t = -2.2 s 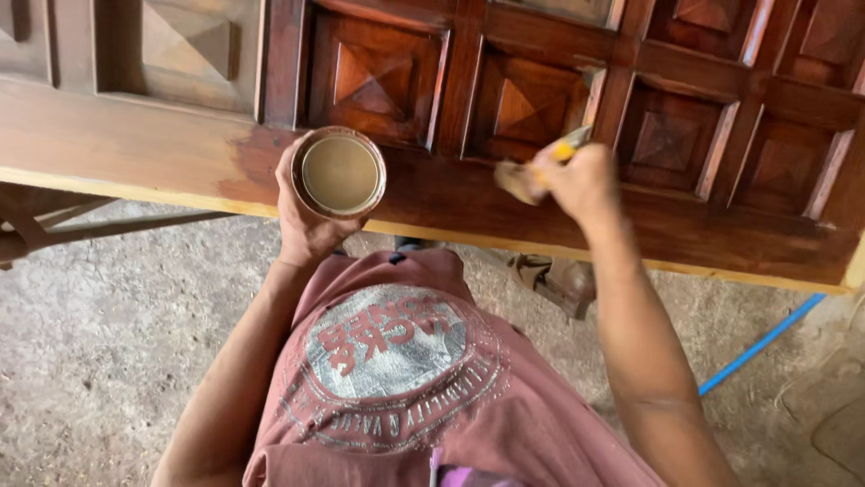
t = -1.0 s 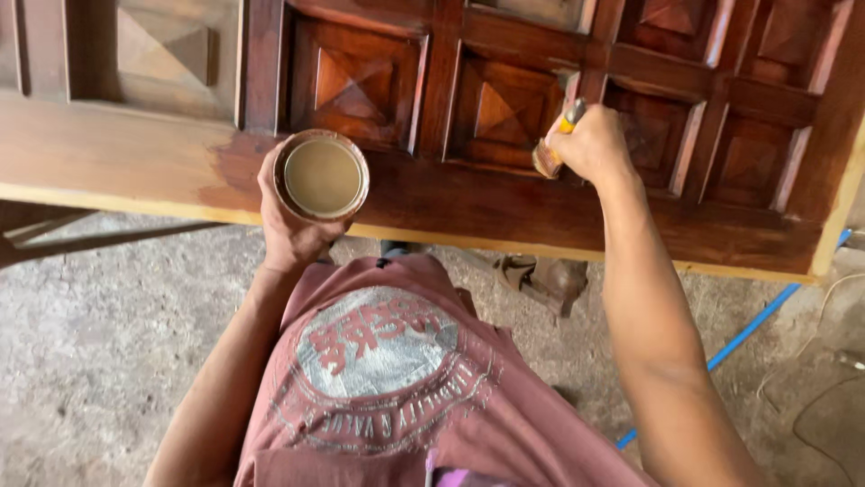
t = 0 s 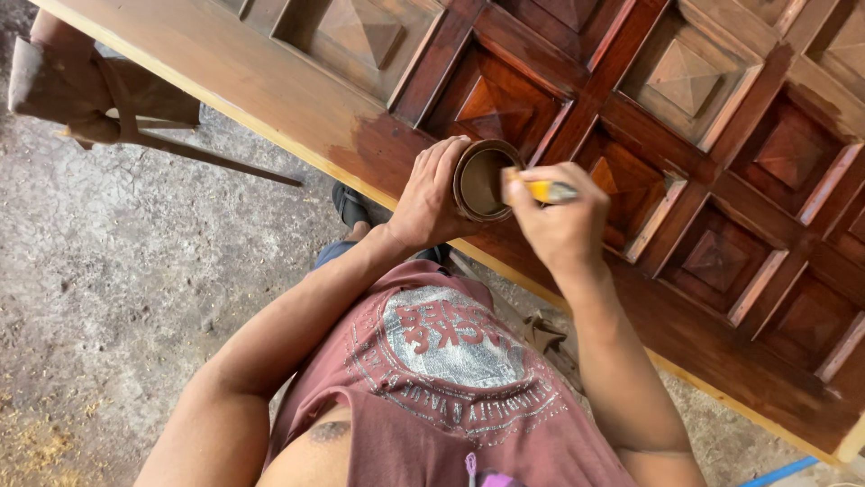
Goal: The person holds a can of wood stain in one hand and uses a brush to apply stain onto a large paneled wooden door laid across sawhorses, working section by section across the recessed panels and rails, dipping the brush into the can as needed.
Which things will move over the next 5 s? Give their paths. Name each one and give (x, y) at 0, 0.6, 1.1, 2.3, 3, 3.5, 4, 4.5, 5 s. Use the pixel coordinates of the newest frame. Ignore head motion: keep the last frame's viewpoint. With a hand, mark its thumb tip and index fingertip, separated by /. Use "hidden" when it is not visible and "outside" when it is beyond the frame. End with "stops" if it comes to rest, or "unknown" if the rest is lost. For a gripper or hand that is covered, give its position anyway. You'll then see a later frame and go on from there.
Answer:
open can of wood stain: (487, 180) (467, 191) (455, 190) (446, 190) (445, 192) (405, 56) outside outside outside
yellow-handled paintbrush: (531, 189) (697, 238) (647, 231) (637, 225) (653, 247) (638, 262) (689, 239) (666, 94) (665, 76)
left hand: (487, 217)/(467, 138) (472, 227)/(447, 148) (467, 222)/(436, 149) (457, 224)/(427, 152) (455, 230)/(423, 152) (434, 101)/(370, 21) (461, 17)/outside (461, 27)/outside (428, 75)/(391, 25)
right hand: (516, 181)/(526, 176) (688, 226)/(693, 227) (646, 225)/(648, 228) (643, 232)/(638, 225) (639, 239)/(642, 238) (628, 253)/(632, 251) (679, 235)/(693, 231) (651, 93)/(657, 84) (661, 67)/(663, 63)

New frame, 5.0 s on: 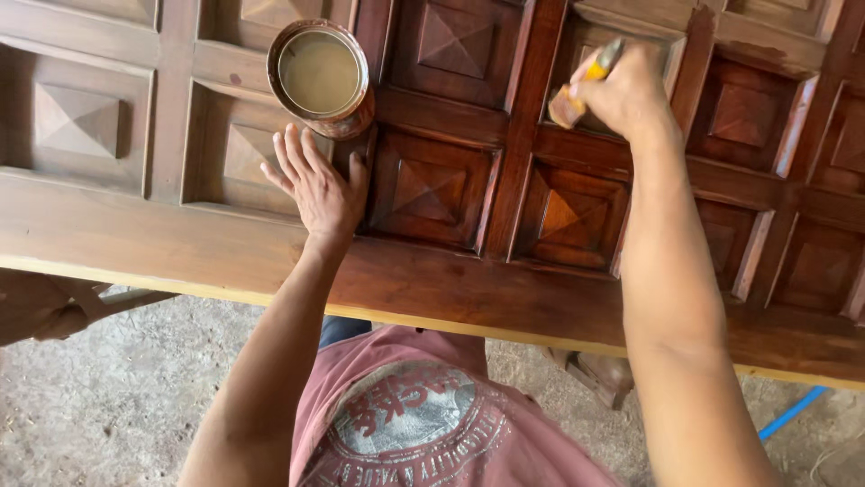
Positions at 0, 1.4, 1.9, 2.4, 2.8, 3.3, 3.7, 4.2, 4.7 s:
yellow-handled paintbrush: (584, 85) hidden (655, 41) (649, 34) (645, 28) (626, 29) (578, 80) (592, 94) (599, 92)

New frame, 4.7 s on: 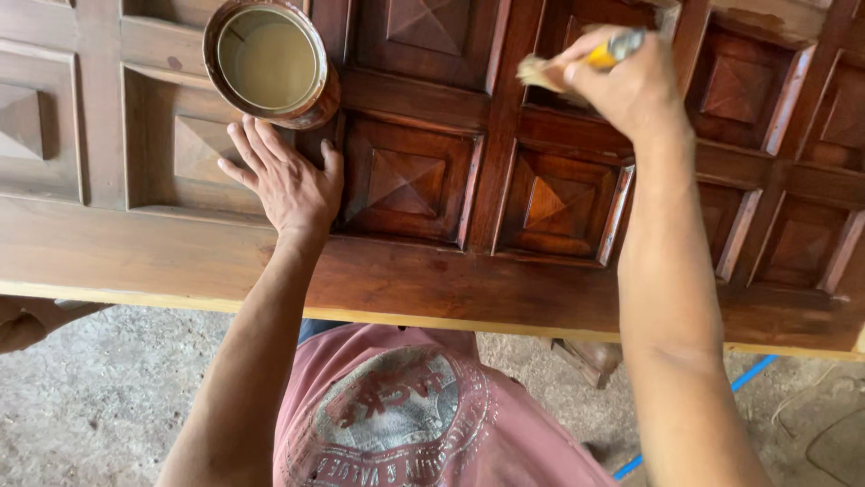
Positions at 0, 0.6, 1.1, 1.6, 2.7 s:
yellow-handled paintbrush: (584, 62) (646, 76) (645, 39) (604, 41) (596, 20)
right hand: (592, 73)/(589, 61) (607, 68)/(601, 71) (635, 39)/(643, 39) (603, 34)/(603, 34) (615, 14)/(637, 8)

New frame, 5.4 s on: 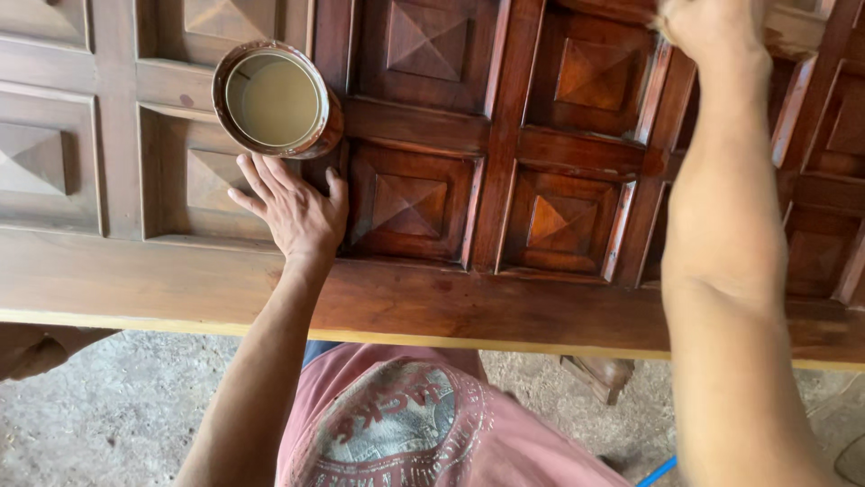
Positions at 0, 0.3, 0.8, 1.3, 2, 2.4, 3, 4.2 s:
yellow-handled paintbrush: (668, 22) (649, 75) (650, 77) (592, 80) (707, 137) (658, 164) (741, 158) (680, 101)
right hand: outside/(674, 6) (652, 57)/(671, 43) (632, 102)/(650, 95) (588, 96)/(589, 91) (675, 146)/(675, 135) (645, 164)/(644, 167) (736, 154)/(728, 160) (669, 102)/(664, 108)

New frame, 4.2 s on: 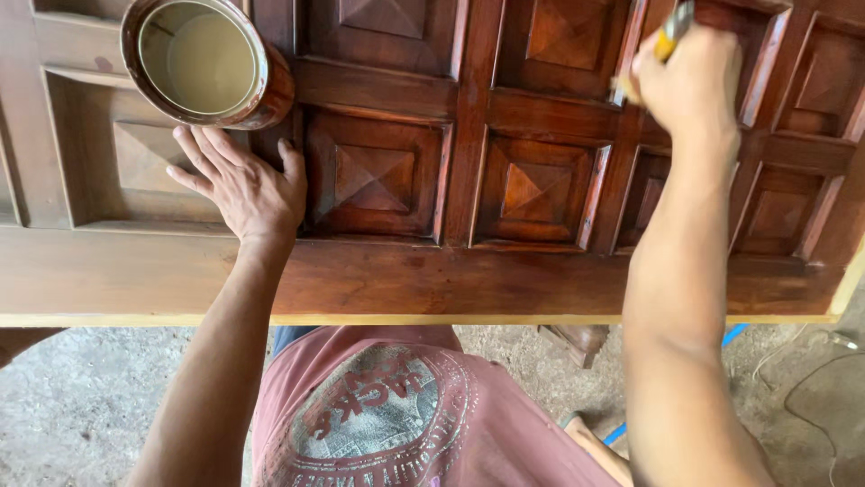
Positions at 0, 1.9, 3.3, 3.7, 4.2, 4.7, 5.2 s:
open can of wood stain: (205, 62) (205, 62) hidden (176, 89) outside outside outside
yellow-handled paintbrush: (654, 54) outside (462, 457) (456, 387) (300, 277) (375, 322) outside
right hand: (643, 55)/(637, 63) outside (452, 441)/(462, 435) (447, 378)/(458, 373) (300, 288)/(297, 283) (362, 314)/(371, 307) outside

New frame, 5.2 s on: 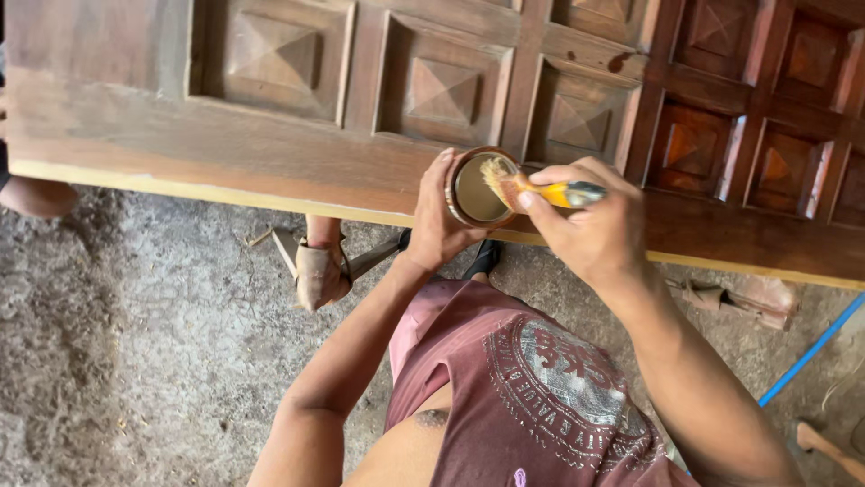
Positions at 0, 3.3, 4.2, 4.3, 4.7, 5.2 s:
open can of wood stain: (484, 188) (331, 132) stops
yellow-handled paintbrush: (539, 191) outside outside outside (674, 36) (610, 205)
left hand: (495, 222)/(446, 153) (461, 120)/(419, 91) (457, 121)/(416, 92) (458, 122)/(417, 92) (460, 115)/(418, 85) (578, 220)/(563, 185)
right hand: (529, 193)/(541, 179) outside outside outside (653, 34)/(664, 29) (595, 202)/(594, 196)

